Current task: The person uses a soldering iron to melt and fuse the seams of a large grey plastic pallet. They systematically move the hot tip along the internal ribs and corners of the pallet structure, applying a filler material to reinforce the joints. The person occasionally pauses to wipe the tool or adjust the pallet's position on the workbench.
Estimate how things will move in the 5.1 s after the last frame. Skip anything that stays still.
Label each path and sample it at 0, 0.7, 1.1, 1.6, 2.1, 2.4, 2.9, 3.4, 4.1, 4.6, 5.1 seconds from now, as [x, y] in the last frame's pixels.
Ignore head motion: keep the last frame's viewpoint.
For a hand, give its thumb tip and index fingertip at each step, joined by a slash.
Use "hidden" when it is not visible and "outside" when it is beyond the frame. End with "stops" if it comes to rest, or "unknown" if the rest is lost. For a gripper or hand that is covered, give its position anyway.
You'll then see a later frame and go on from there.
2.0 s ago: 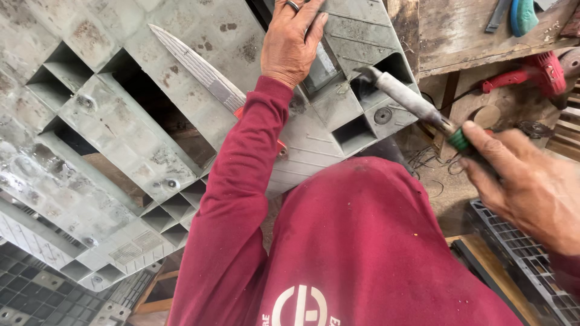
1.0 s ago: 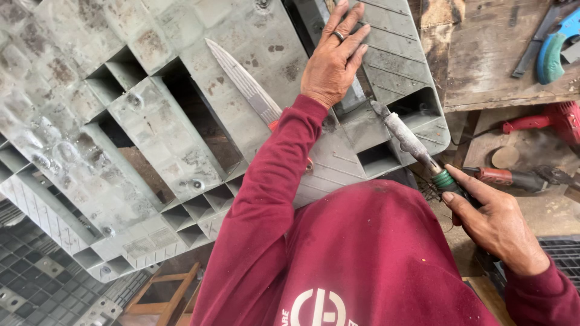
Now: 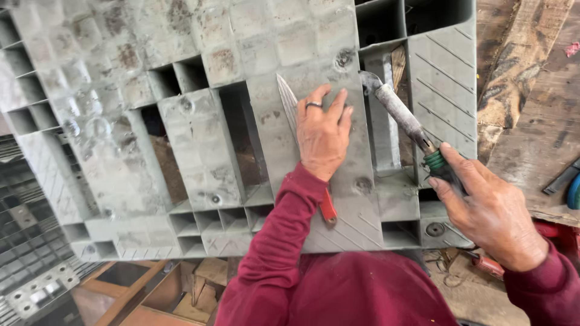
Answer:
soldering iron with green and black handle: [428, 149] [374, 82] [383, 89] [381, 93] [378, 89] [377, 79] [368, 82] [379, 91] [384, 97] [390, 111] [370, 94]
left hand: [349, 110]/[343, 90] [344, 92]/[340, 91] [359, 111]/[362, 70] [344, 123]/[345, 79] [336, 115]/[346, 71] [334, 110]/[339, 66] [288, 29]/[287, 2] outside outside outside outside
right hand: [435, 186]/[446, 146] [378, 122]/[386, 72] [398, 137]/[397, 85] [391, 137]/[397, 83] [390, 131]/[392, 84] [389, 114]/[390, 66] [378, 115]/[377, 68] [384, 124]/[384, 79] [377, 116]/[393, 82] [396, 143]/[397, 102] [379, 124]/[375, 76]

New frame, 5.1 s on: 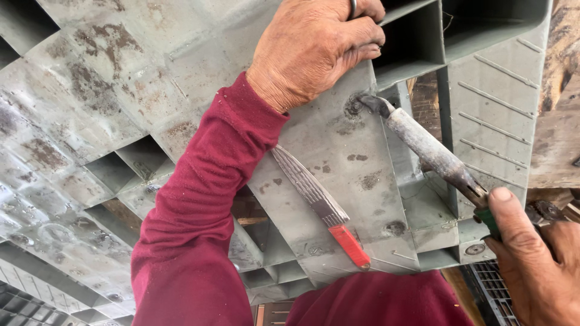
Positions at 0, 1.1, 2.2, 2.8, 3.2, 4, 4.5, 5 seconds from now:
soldering iron with green and black handle: [478, 197] [461, 196] [464, 190] [575, 233] outside [551, 223] outside [577, 237]
left hand: [371, 52]/[368, 45] [368, 48]/[383, 14] [376, 21]/[369, 21] [496, 220]/[483, 167] [523, 118]/[473, 53] [491, 226]/[452, 188] [475, 203]/[453, 180] [481, 209]/[468, 201]
right hand: [491, 237]/[497, 191] [470, 235]/[479, 188] [475, 239]/[492, 194] [567, 266]/outside outside [563, 255]/[570, 216] outside [575, 269]/outside

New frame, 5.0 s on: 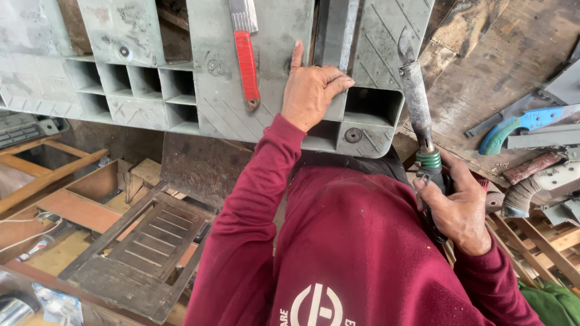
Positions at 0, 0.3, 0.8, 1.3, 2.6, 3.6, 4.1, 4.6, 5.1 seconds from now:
soldering iron with green and black handle: [426, 148] [428, 162] [417, 200] [407, 209] [394, 188] [406, 219] [417, 196] [430, 189] [427, 200]
left hand: [352, 76]/[348, 81] [351, 76]/[346, 74] [359, 96]/[360, 84] [362, 100]/[364, 92] [362, 100]/[366, 92] [366, 97]/[368, 88] [363, 100]/[365, 90] stops
right hand: [418, 181]/[431, 151] [417, 191]/[437, 160] [415, 229]/[435, 200] [436, 228]/[404, 239] [416, 215]/[378, 214] [430, 242]/[389, 234] [441, 209]/[413, 224] [462, 209]/[456, 238] [450, 220]/[430, 223]

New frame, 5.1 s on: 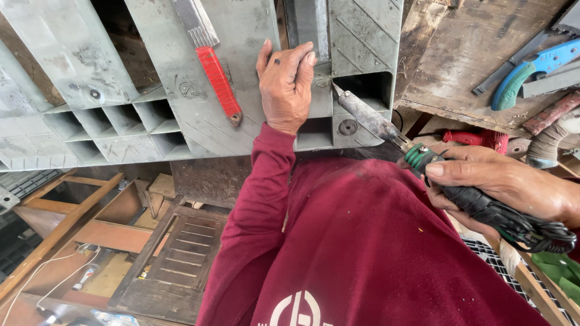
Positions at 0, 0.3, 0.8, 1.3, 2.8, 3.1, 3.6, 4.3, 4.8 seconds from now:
soldering iron with green and black handle: [409, 149] [410, 155] [375, 159] [371, 162] [383, 157] [404, 172] [345, 164] [370, 153] [374, 158]
left hand: [314, 56]/[311, 47] [314, 59]/[312, 49] [313, 62]/[312, 53] [313, 65]/[313, 55] [292, 55]/[292, 34] [279, 57]/[274, 33] [272, 46]/[271, 23] [277, 51]/[279, 30] [277, 52]/[278, 30]
right hand: [434, 166]/[419, 174] [435, 176]/[414, 170] [404, 176]/[359, 187] [402, 182]/[354, 189] [379, 190]/[397, 151] [395, 205]/[387, 173] [365, 172]/[329, 181] [364, 188]/[383, 143] [370, 189]/[385, 148]

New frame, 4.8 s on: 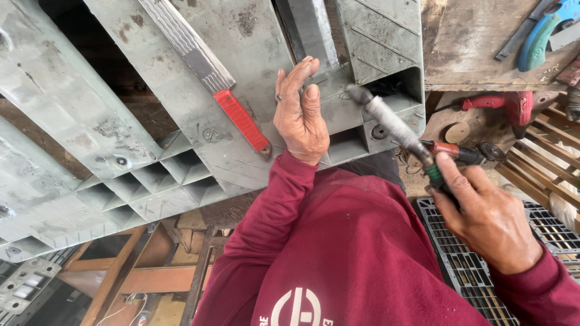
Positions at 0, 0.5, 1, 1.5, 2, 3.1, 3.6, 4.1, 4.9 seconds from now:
soldering iron with green and black handle: [428, 162] [465, 128] outside outside outside outside stops
knife with red handle: [207, 72] [207, 72] [207, 72] [207, 72] [207, 72] outside outside outside outside
large grey plastic pallet: [172, 100] [172, 100] [172, 100] [172, 100] [172, 100] [172, 100] [172, 100] [172, 100] [239, 111]
left hand: [313, 89]/[309, 66] [332, 89]/[331, 64] [539, 73]/[532, 60] outside [488, 42]/[475, 16] [494, 87]/[507, 56] outside [518, 81]/[509, 57] [329, 180]/[347, 174]
right hand: [434, 196]/[443, 153] [452, 161]/[488, 122] [543, 63]/outside outside outside [487, 53]/[463, 41] outside [510, 48]/[502, 18] [426, 51]/[449, 12]

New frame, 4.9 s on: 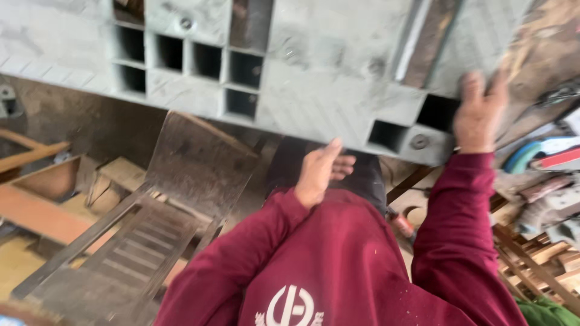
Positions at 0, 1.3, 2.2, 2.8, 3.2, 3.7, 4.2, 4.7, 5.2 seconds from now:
large grey plastic pallet: [281, 54] [287, 55] [226, 60] [291, 2] [292, 3] outside outside outside outside
left hand: [336, 140]/[348, 151] [254, 153]/[262, 137] [365, 58]/[341, 71] [342, 105]/[313, 112] [328, 105]/[302, 107] [325, 58]/[315, 49] [339, 29]/[333, 17] [323, 29]/[311, 19] [333, 31]/[323, 63]
right hand: [473, 68]/[497, 53] [373, 146]/[368, 130] [369, 84]/[353, 82] [317, 149]/[309, 144] [416, 37]/[419, 22] [411, 7]/outside [376, 5]/outside [367, 11]/outside [356, 2]/outside

